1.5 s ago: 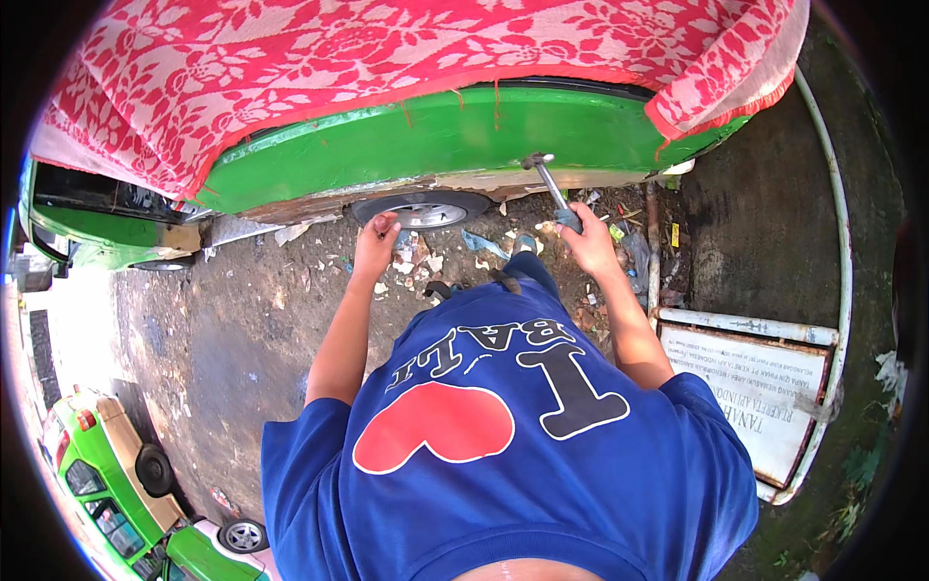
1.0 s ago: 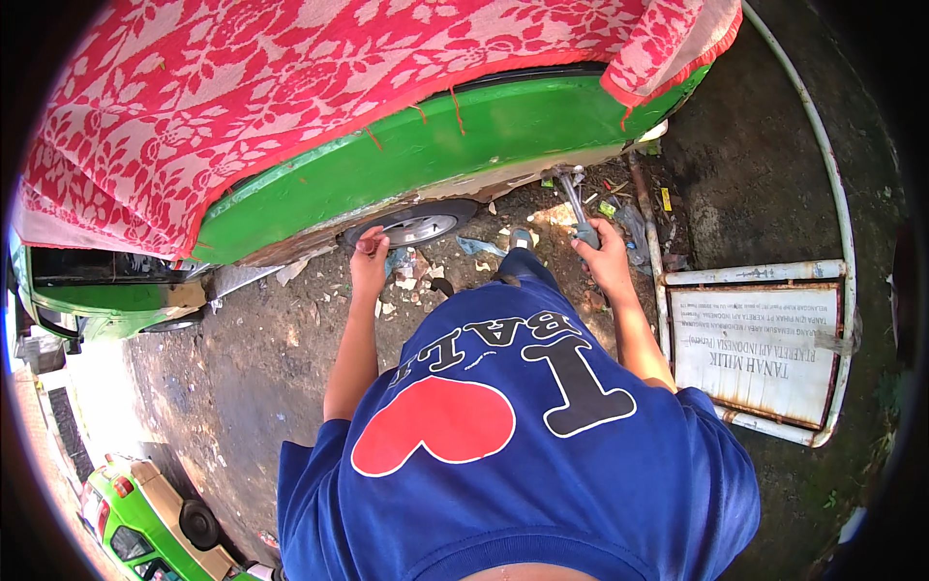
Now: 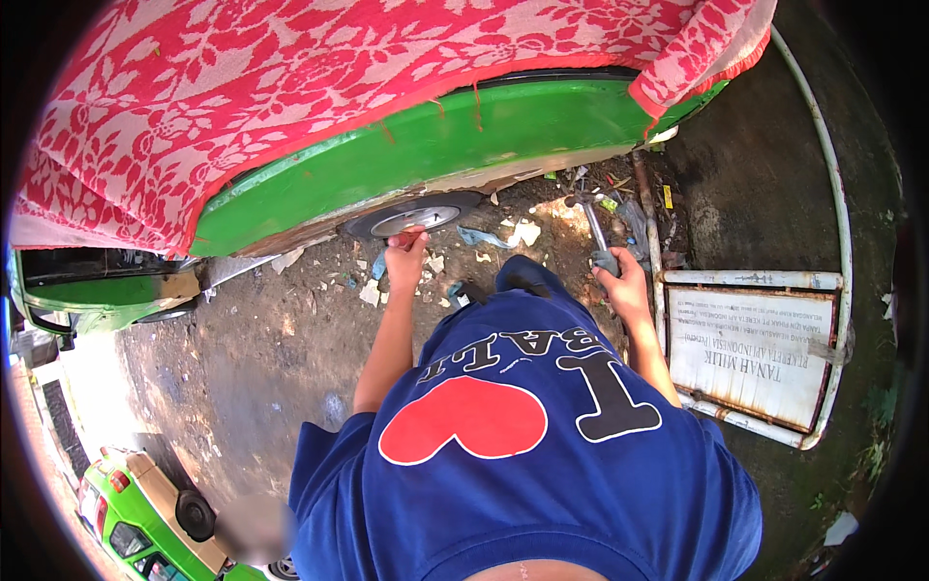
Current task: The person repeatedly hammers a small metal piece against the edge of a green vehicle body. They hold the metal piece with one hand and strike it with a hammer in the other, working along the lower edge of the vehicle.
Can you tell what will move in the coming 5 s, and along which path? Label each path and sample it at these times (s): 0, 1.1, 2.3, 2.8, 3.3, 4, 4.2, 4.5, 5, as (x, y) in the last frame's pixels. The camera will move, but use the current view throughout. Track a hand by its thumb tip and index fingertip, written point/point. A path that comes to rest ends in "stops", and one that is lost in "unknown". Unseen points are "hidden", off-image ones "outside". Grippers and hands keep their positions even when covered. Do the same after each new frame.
metal hammer with wrapped grip: (598, 235) (482, 268) (471, 263) (478, 258) (483, 263) (469, 253) (472, 257) (474, 262) (499, 250)
red-handled metal scraper: (405, 240) (385, 249) (429, 212) (435, 226) (431, 221) (425, 226) (433, 227) (441, 218) (460, 204)
left hand: (423, 236)/(422, 230) (391, 249)/(395, 240) (424, 212)/(430, 207) (427, 224)/(435, 220) (423, 220)/(432, 214) (418, 224)/(427, 220) (425, 224)/(434, 220) (431, 217)/(438, 212) (440, 209)/(448, 201)
right hand: (595, 267)/(601, 256) (477, 295)/(488, 282) (461, 285)/(478, 266) (468, 282)/(482, 262) (474, 287)/(488, 266) (459, 278)/(472, 258) (462, 281)/(477, 261) (465, 285)/(479, 265) (488, 265)/(504, 249)

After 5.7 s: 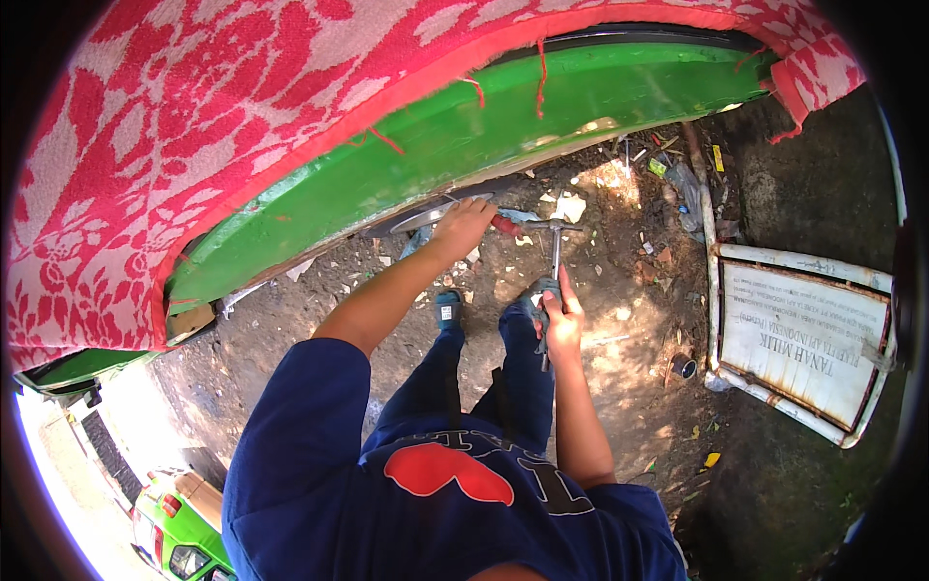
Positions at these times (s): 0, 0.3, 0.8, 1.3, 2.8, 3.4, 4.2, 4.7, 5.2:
metal hammer with wrapped grip: (555, 269) (560, 270) (559, 242) (566, 250) (527, 350) (508, 346) (514, 362) (449, 363) (446, 358)
red-handled metal scraper: (499, 221) (504, 207) (504, 194) (484, 221) (322, 342) (304, 362) (309, 370) (290, 347) (349, 299)
left hand: (475, 228)/(488, 213) (479, 215)/(489, 202) (483, 202)/(487, 192) (457, 230)/(468, 213) (327, 333)/(322, 326) (311, 352)/(307, 347) (320, 363)/(317, 356) (299, 339)/(296, 332) (349, 303)/(355, 291)
right hand: (545, 294)/(560, 268) (550, 294)/(564, 270) (553, 254)/(566, 232) (559, 264)/(571, 243) (517, 387)/(532, 347) (499, 382)/(513, 336) (505, 392)/(519, 352) (438, 388)/(453, 356) (432, 386)/(454, 357)

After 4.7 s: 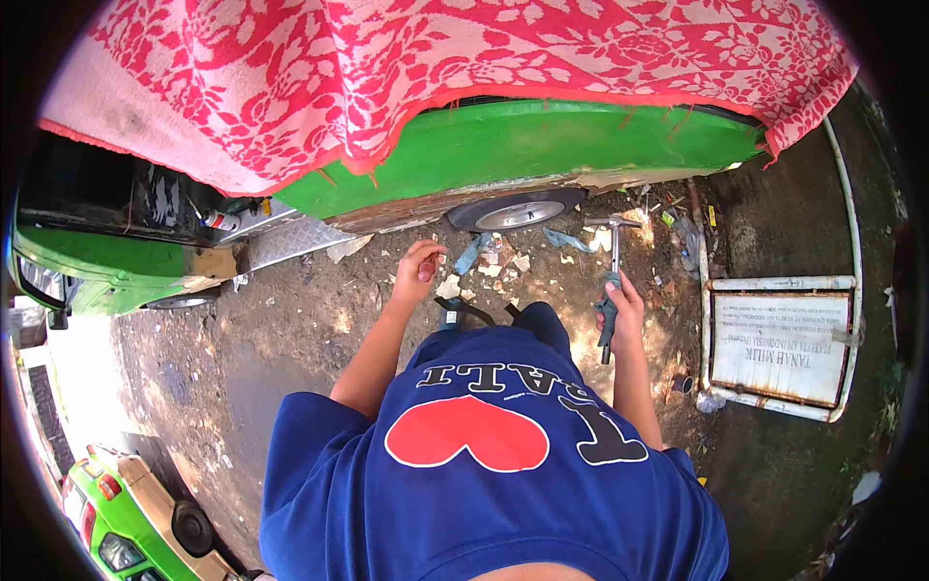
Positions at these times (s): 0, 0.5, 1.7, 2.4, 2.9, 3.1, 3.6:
metal hammer with wrapped grip: (614, 267) (588, 283) (533, 261) (536, 273) (530, 264) (519, 255) (529, 258)
red-handled metal scraper: (427, 266) (481, 243) (489, 225) stops
left hand: (441, 258)/(444, 249) (477, 248)/(492, 236) (486, 228)/(494, 219) (482, 234)/(489, 224) (487, 227)/(493, 220) stops
right hand: (608, 283)/(610, 268) (580, 302)/(588, 287) (532, 283)/(541, 262) (532, 294)/(540, 274) (527, 288)/(536, 266) (519, 278)/(524, 259) (528, 281)/(535, 260)

